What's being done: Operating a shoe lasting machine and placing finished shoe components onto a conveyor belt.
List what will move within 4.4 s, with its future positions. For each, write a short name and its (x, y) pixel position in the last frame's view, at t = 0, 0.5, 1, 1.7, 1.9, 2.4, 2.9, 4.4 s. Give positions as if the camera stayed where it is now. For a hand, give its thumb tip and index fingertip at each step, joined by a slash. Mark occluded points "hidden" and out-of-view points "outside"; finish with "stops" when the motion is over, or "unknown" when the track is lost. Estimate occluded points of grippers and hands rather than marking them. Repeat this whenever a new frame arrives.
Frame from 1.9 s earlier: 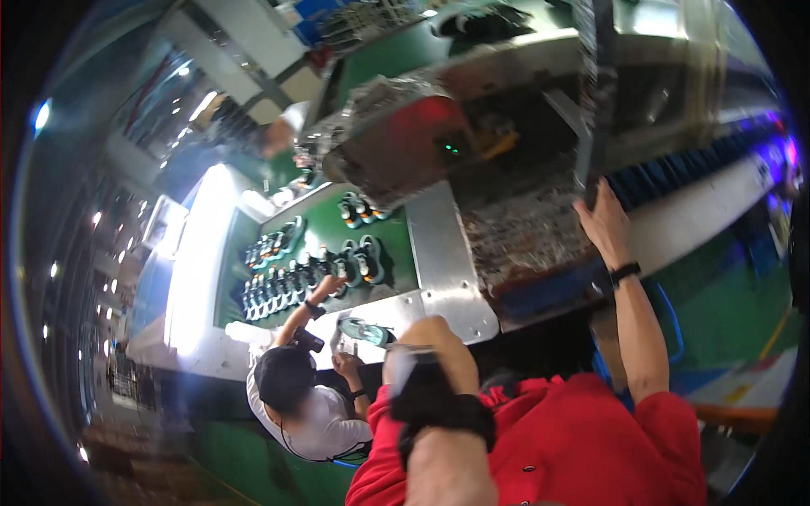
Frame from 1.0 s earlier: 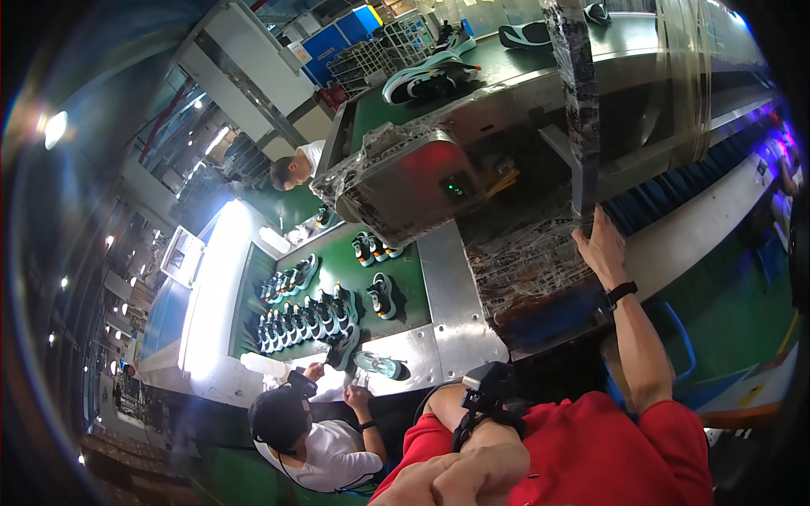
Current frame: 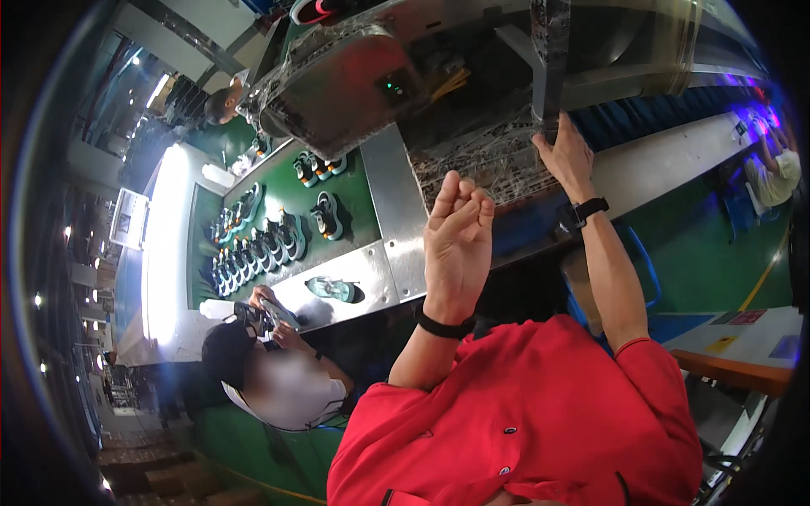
left hand: (470, 205)/(455, 174) (480, 220)/(462, 194) (484, 223)/(529, 200) (574, 300)/(560, 184) (557, 240)/(577, 225) (524, 390)/(585, 219) unknown
right hand: (538, 136)/(561, 111) (540, 136)/(562, 112) (517, 225)/(508, 201) (556, 175)/(531, 130) (520, 218)/(525, 174) (550, 130)/(565, 145) (537, 132)/(553, 151) (549, 126)/(560, 141)

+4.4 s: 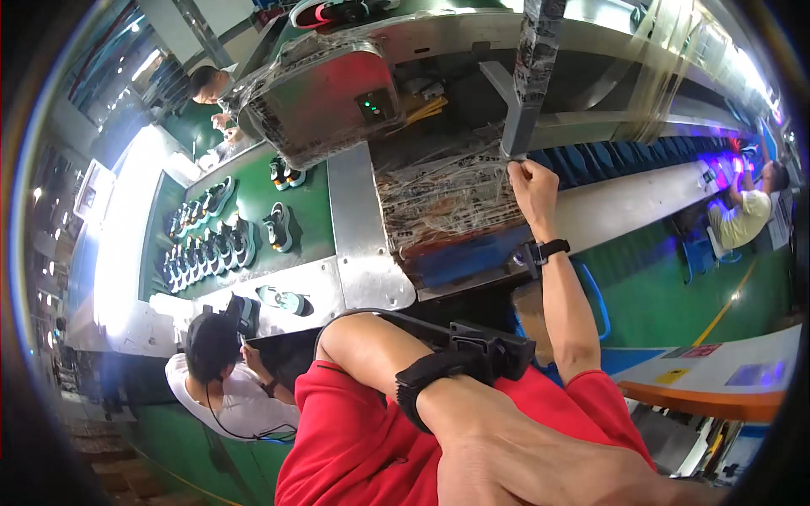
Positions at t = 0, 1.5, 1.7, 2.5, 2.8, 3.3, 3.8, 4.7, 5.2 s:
black and mint sneaker: (339, 13) (321, 13) (318, 23) (360, 17) (462, 159) (446, 190) (438, 179) outside outside
left hand: outside/(716, 481) (284, 31)/(263, 21) (287, 46)/(272, 28) outside/(304, 8) (402, 104)/(408, 110) (426, 192)/(419, 149) (429, 203)/(421, 152) outside/(552, 504) outside
right hand: (501, 166)/(509, 180) (507, 180)/(517, 195) (509, 176)/(519, 196) (499, 168)/(521, 151) (470, 203)/(502, 153) (468, 223)/(492, 170) (449, 191)/(457, 151) outside outside

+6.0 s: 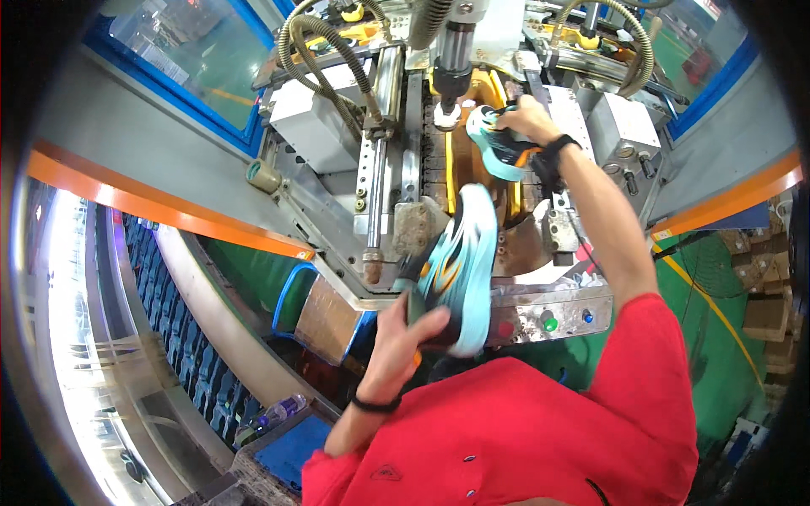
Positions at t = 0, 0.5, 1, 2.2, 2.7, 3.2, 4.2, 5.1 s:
black and mint sneaker: (501, 142) (470, 137) (474, 143) hidden hidden hidden hidden hidden
black and mint sneaker: (453, 272) (370, 396) (423, 441) outside outside outside stops
black and mint sneaker: hidden hidden hidden outside outside outside (611, 277) (502, 140)
black and mint sneaker: hidden hidden hidden hidden hidden hidden (512, 150) (436, 273)
left hand: (445, 312)/(440, 293) (385, 420)/(374, 405) (437, 443)/(432, 435) outside outside outside (514, 186)/(478, 169) (420, 302)/(421, 285)
right hand: (501, 123)/(516, 108) (463, 148)/(472, 116) (432, 304)/(428, 301) outside/(145, 505) outside unknown

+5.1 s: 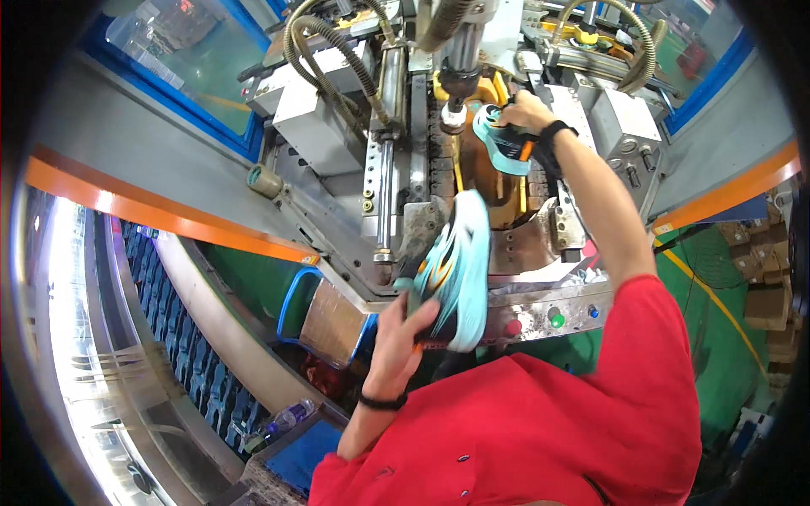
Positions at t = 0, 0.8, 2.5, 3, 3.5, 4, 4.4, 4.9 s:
black and mint sneaker: (505, 139) (484, 147) hidden hidden hidden hidden hidden hidden
black and mint sneaker: (449, 272) (408, 419) outside stops
black and mint sneaker: hidden hidden hidden outside outside (417, 435) (626, 284) (664, 237)
black and mint sneaker: hidden hidden hidden hidden hidden (532, 171) (532, 171) (490, 130)
left hand: (434, 301)/(433, 284) (415, 424)/(415, 413) outside outside outside (395, 438)/(388, 399) (500, 179)/(474, 169) (489, 143)/(470, 134)
right hand: (507, 118)/(522, 109) (438, 304)/(435, 302) unknown

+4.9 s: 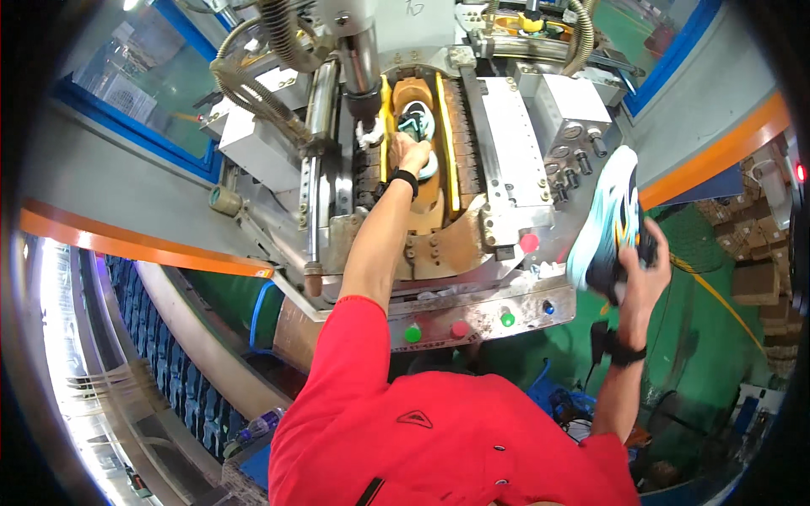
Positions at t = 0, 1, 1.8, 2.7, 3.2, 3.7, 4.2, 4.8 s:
black and mint sneaker: (610, 228) (406, 150) (406, 150) hidden hidden hidden hidden hidden
black and mint sneaker: (416, 134) (317, 408) (386, 490) outside outside outside stops
black and mint sneaker: outside outside outside outside outside hidden outside (535, 251)
left hand: (426, 146)/(407, 139) (329, 426)/(328, 419) (392, 480)/(392, 477) outside outside outside (270, 482)/(248, 446) (416, 175)/(398, 176)
right hand: (625, 245)/(642, 218) (385, 220)/(382, 201) (345, 317)/(342, 312) outside unknown

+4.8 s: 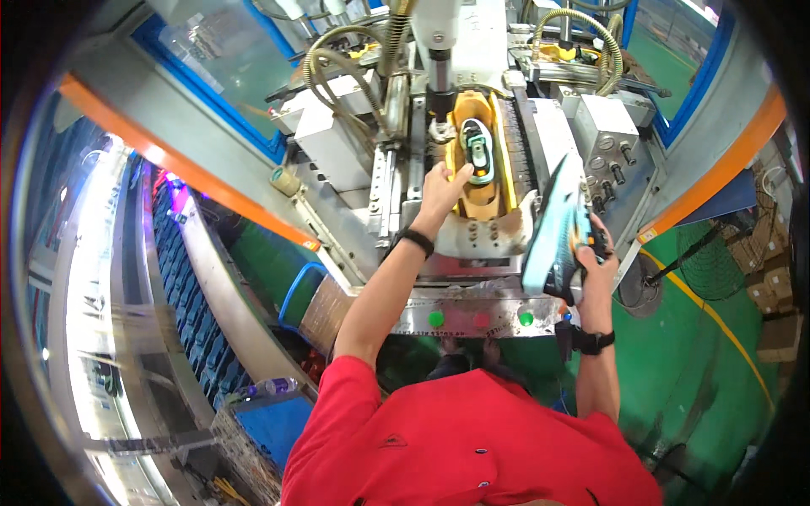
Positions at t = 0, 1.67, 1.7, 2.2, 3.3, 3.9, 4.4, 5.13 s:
black and mint sneaker: (561, 231) (453, 154) (453, 154) (453, 154) hidden hidden hidden hidden
black and mint sneaker: (477, 149) (379, 404) (379, 410) (376, 482) (386, 491) (390, 487) (395, 487) (388, 481)
left hand: (467, 169)/(452, 171) (383, 416)/(380, 411) (384, 423)/(381, 417) (383, 483)/(376, 481) (396, 488)/(392, 493) (397, 477)/(394, 486) (402, 473)/(401, 485) (395, 470)/(403, 481)
right hand: (579, 247)/(587, 218) (423, 298)/(421, 295) (424, 296)/(422, 294) (282, 346)/(275, 343) (222, 410)/(235, 402) (225, 421)/(231, 413) (226, 420)/(231, 412) (216, 407)/(213, 406)

